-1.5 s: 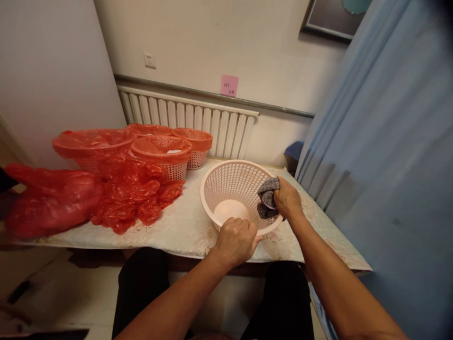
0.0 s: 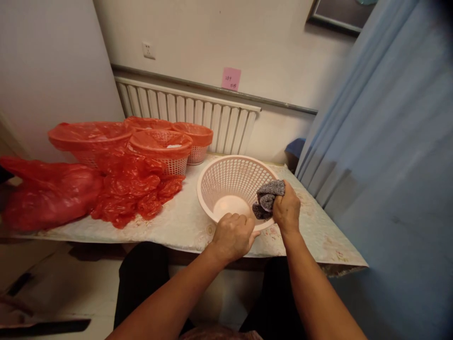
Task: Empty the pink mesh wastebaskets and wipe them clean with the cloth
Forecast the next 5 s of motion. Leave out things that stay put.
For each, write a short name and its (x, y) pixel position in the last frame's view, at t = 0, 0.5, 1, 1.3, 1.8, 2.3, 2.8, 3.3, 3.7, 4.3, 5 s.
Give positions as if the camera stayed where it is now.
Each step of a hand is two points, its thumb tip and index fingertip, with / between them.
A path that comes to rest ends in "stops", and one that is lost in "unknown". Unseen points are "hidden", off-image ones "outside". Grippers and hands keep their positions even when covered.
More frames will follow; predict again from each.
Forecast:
pink mesh wastebasket: (236, 190) (232, 189) (226, 188) (227, 188) (235, 190) (226, 188) (228, 190) (227, 186) (215, 185) (209, 188) (207, 191)
gray speckled cloth: (268, 199) (261, 204) (250, 210) (254, 213) (262, 213) (248, 223) (262, 199) (250, 220) (244, 215) (232, 224) (237, 240)
left hand: (257, 233)/(249, 229) (252, 231)/(243, 228) (243, 229)/(236, 228) (243, 236)/(236, 230) (228, 230)/(220, 224) (233, 235)/(225, 230) (219, 233)/(213, 229) (232, 234)/(226, 231) (226, 221)/(222, 225) (211, 215)/(214, 217) (213, 207)/(210, 216)
right hand: (282, 195)/(281, 179) (272, 213)/(273, 191) (262, 220)/(261, 198) (268, 222)/(265, 200) (275, 216)/(272, 199) (257, 224)/(258, 213) (272, 199)/(268, 188) (258, 223)/(258, 209) (258, 226)/(258, 212) (248, 218)/(244, 216) (254, 217)/(249, 218)

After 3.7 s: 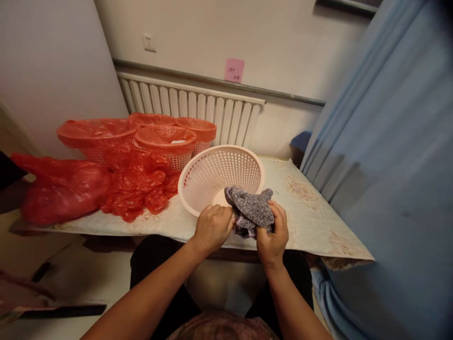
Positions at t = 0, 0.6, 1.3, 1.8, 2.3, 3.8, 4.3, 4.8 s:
pink mesh wastebasket: (220, 179) (214, 183) (212, 186) (214, 186) (213, 187) (239, 196) (236, 195) (243, 199)
gray speckled cloth: (250, 209) (237, 218) (242, 233) (243, 241) (236, 245) (239, 237) (239, 230) (230, 191)
left hand: (232, 215)/(228, 218) (217, 209)/(219, 211) (219, 201)/(216, 210) (222, 203)/(218, 212) (214, 202)/(214, 212) (209, 190)/(217, 204) (209, 192)/(217, 204) (212, 199)/(217, 204)
right hand: (264, 219)/(264, 206) (254, 211)/(249, 210) (260, 211)/(254, 212) (248, 221)/(249, 222) (263, 207)/(249, 226) (266, 200)/(254, 216) (264, 192)/(254, 208) (225, 192)/(221, 181)

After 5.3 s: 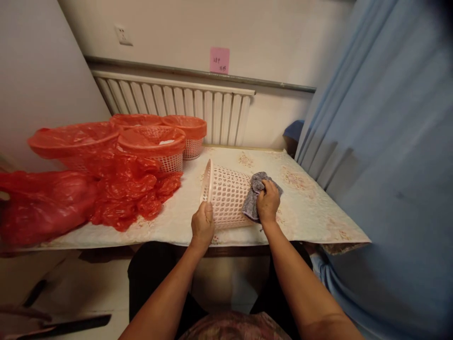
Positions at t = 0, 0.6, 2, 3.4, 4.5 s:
gray speckled cloth: (259, 194) (236, 192) (255, 192) (264, 205) (233, 199)
left hand: (208, 204)/(211, 214) (208, 216)/(210, 225) (219, 213)/(222, 218) (215, 230)/(219, 231) (225, 234)/(225, 234)
right hand: (264, 191)/(260, 181) (236, 180)/(229, 171) (257, 183)/(251, 174) (275, 198)/(273, 188) (228, 180)/(219, 172)

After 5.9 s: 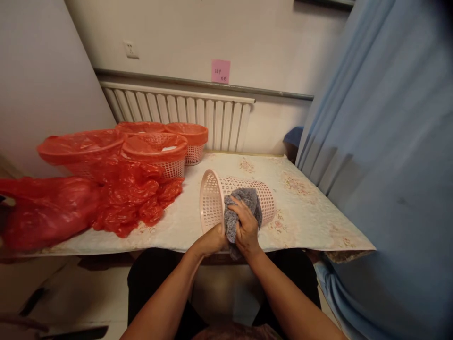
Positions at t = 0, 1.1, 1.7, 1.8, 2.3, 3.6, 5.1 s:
gray speckled cloth: (242, 212) (252, 211) (243, 217) (239, 214) (238, 210) (241, 209) (262, 212)
left hand: (241, 235)/(244, 226) (244, 222)/(243, 213) (241, 235)/(244, 220) (238, 235)/(241, 219) (235, 249)/(242, 236) (237, 241)/(243, 219) (242, 225)/(244, 209)
right hand: (239, 221)/(227, 208) (254, 191)/(246, 186) (247, 220)/(238, 205) (237, 218)/(226, 203) (237, 188)/(228, 180) (238, 216)/(230, 205) (272, 195)/(268, 188)

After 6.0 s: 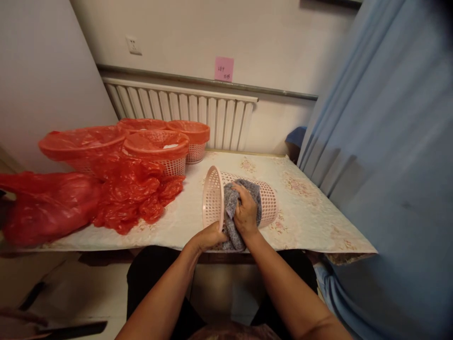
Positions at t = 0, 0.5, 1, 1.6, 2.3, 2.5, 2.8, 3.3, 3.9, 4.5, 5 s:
gray speckled cloth: (239, 212) (245, 214) (261, 210) (242, 220) (246, 209) (246, 211) (263, 210) (248, 222) (240, 211) (259, 209) (259, 209)
left hand: (228, 241)/(237, 230) (241, 230)/(245, 218) (243, 232)/(247, 213) (242, 232)/(247, 218) (237, 241)/(243, 227) (242, 218)/(242, 203) (239, 226)/(244, 207) (243, 231)/(248, 214) (235, 240)/(245, 230) (231, 247)/(246, 235) (229, 246)/(242, 235)
right hand: (239, 201)/(231, 187) (246, 196)/(239, 186) (265, 194)/(260, 186) (245, 223)/(238, 207) (246, 192)/(239, 182) (248, 196)/(241, 183) (266, 194)/(261, 186) (252, 220)/(246, 204) (240, 193)/(233, 182) (262, 191)/(259, 185) (265, 191)/(262, 183)

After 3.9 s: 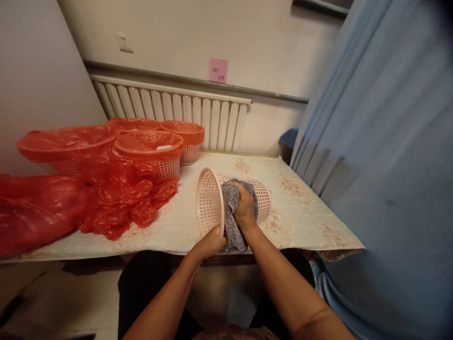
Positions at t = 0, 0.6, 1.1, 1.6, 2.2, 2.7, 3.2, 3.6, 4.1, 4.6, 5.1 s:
pink mesh wastebasket: (230, 202) (229, 205) (229, 203) (231, 203) (227, 205) (225, 209) (232, 217) (232, 219) (233, 213) (238, 206) (238, 203)
gray speckled cloth: (236, 212) (255, 210) (255, 209) (256, 215) (240, 213) (226, 210) (248, 226) (256, 231) (269, 228) (258, 231) (225, 230)
left hand: (232, 242)/(241, 231) (227, 250)/(243, 236) (225, 248)/(238, 236) (241, 220)/(242, 211) (240, 242)/(247, 232) (250, 247)/(257, 237) (209, 208)/(203, 195) (203, 193)/(204, 195) (204, 208)/(205, 209) (216, 226)/(217, 227) (211, 230)/(218, 228)
right hand: (236, 194)/(229, 183) (257, 192)/(254, 186) (260, 192)/(257, 184) (264, 199)/(263, 188) (236, 206)/(233, 195) (228, 206)/(224, 190) (252, 222)/(249, 206) (263, 229)/(261, 216) (276, 230)/(275, 214) (271, 216)/(269, 213) (224, 223)/(221, 214)

